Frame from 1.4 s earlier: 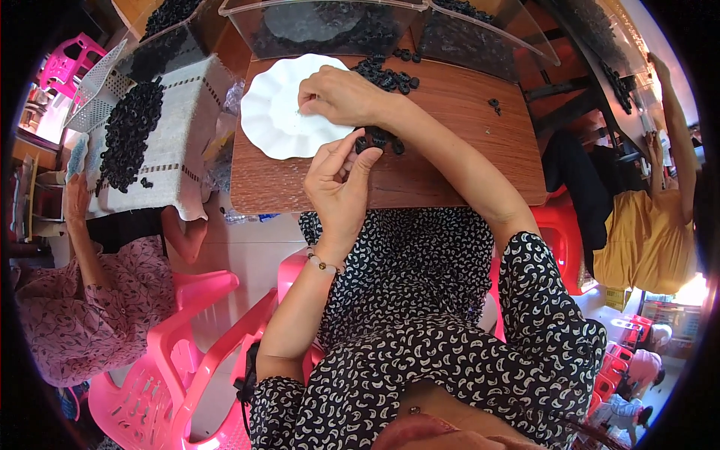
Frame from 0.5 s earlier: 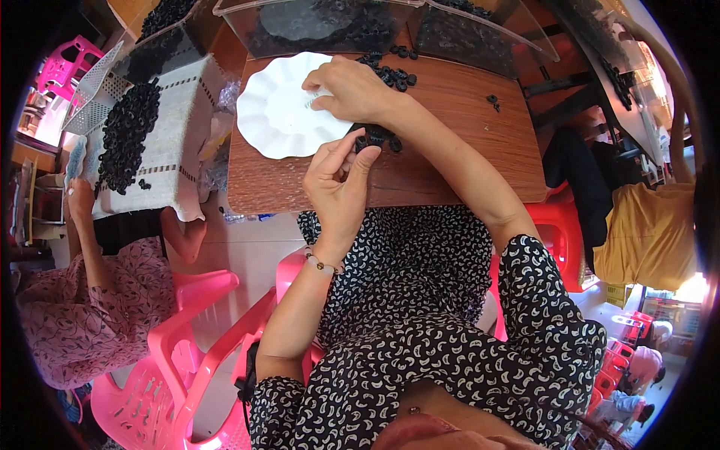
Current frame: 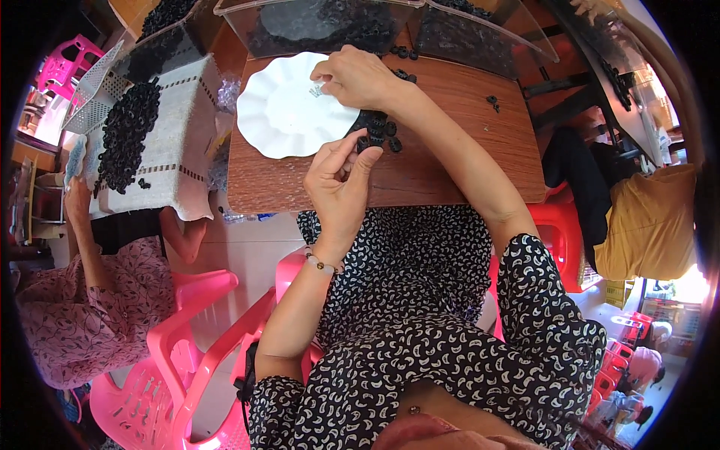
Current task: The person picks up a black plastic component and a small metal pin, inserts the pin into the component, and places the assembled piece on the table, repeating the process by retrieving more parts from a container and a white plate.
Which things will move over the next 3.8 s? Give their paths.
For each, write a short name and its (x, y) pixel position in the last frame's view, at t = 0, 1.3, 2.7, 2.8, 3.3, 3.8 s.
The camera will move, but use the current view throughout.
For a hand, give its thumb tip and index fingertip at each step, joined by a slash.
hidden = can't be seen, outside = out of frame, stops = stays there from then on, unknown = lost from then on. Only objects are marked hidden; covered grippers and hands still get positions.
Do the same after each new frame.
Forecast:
black plastic clip half: (362, 144) (374, 156) (360, 142) (358, 142) (361, 142) (365, 142)
small metal spring pin: (317, 89) (381, 144) hidden hidden hidden hidden
left hand: (379, 149)/(365, 130) (386, 166)/(375, 139) (360, 145)/(361, 133) stops
right hand: (326, 86)/(318, 80) (393, 153)/(387, 141) (408, 95)/(393, 78) (407, 94)/(398, 79) (383, 91)/(374, 85) (382, 95)/(380, 85)

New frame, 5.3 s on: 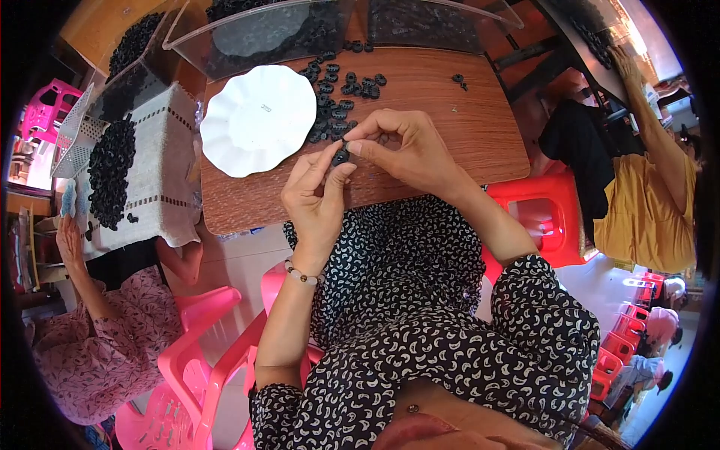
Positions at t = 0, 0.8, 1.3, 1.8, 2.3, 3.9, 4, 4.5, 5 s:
black plastic clip half: (340, 159) (346, 165) (340, 158) (355, 166) (347, 162) hidden hidden hidden hidden
black plastic clip half: (345, 147) (351, 161) (349, 150) (360, 163) (353, 154) hidden hidden hidden hidden
black plastic clip half: hidden hidden hidden hidden hidden (354, 129) (355, 128) (342, 148) (342, 152)
left hand: (350, 165)/(340, 140) (353, 168)/(348, 150) (352, 161)/(344, 142) (365, 172)/(357, 150) (360, 171)/(344, 147) (325, 153)/(328, 151) (329, 153)/(331, 152) (342, 153)/(337, 143) (341, 155)/(346, 140)
right hand: (353, 147)/(348, 139) (357, 162)/(367, 159) (362, 136)/(348, 138) (370, 149)/(339, 170) (354, 138)/(340, 171) (372, 131)/(355, 121) (371, 130)/(356, 119) (358, 153)/(351, 141) (352, 152)/(345, 140)

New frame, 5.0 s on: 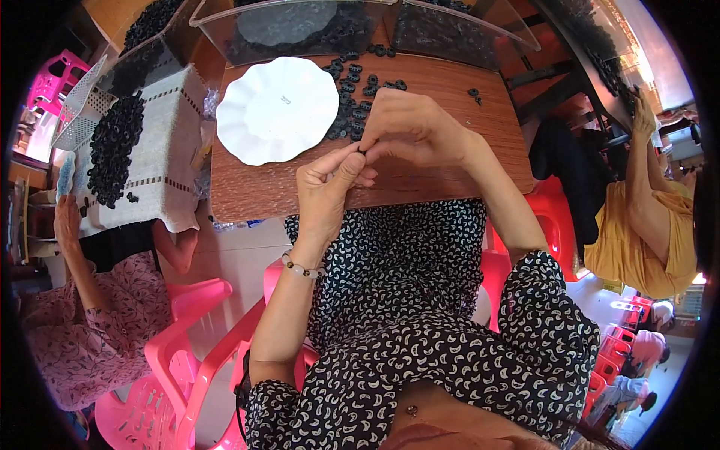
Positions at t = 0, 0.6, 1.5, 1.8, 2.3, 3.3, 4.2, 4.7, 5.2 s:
black plastic clip half: (361, 152) (327, 143) (353, 157) (351, 156) (330, 142) (338, 144) (350, 149) (358, 156) (358, 157)
black plastic clip half: hidden hidden hidden hidden (366, 106) hidden (371, 137) (371, 145) (369, 149)
small metal spring pin: (285, 100) (310, 117) (357, 149) (354, 151) hidden hidden hidden hidden hidden
left hand: (360, 155)/(364, 141) (316, 141)/(329, 129) (365, 164)/(349, 141) (363, 162)/(351, 139) (334, 147)/(329, 130) (343, 150)/(337, 131) (358, 157)/(349, 134) (366, 163)/(361, 138) (366, 162)/(361, 137)
right hand: (372, 153)/(367, 141) (282, 105)/(292, 97) (365, 146)/(359, 140) (365, 153)/(359, 140) (394, 106)/(391, 101) (361, 110)/(362, 102) (377, 126)/(366, 133) (377, 134)/(369, 140) (378, 145)/(371, 146)

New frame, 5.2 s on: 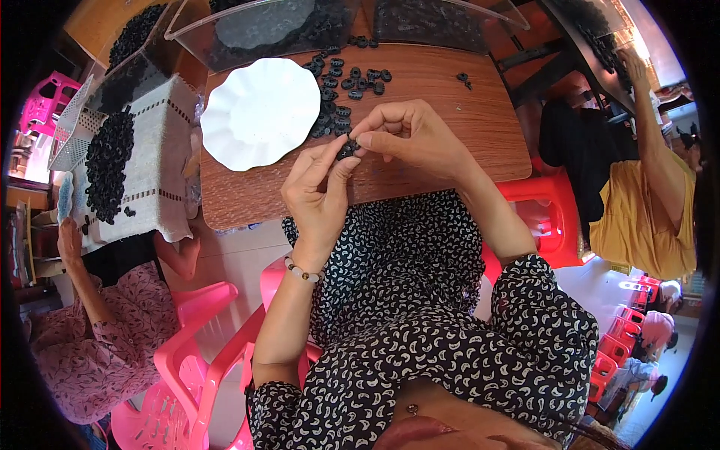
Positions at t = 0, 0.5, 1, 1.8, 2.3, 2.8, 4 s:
black plastic clip half: (343, 154) (346, 156) (355, 161) (353, 158) (364, 165) (357, 159) hidden
black plastic clip half: (352, 145) (352, 150) (360, 156) (362, 150) (370, 162) (359, 149) hidden
left hand: (352, 159)/(344, 133) (354, 161)/(347, 138) (359, 165)/(356, 145) (362, 162)/(357, 140) (368, 170)/(366, 149) (368, 169)/(352, 146) (363, 159)/(359, 153)
right hand: (361, 140)/(355, 142) (361, 143)/(358, 139) (370, 153)/(369, 149) (375, 132)/(358, 144) (374, 151)/(347, 167) (378, 118)/(364, 154) outside

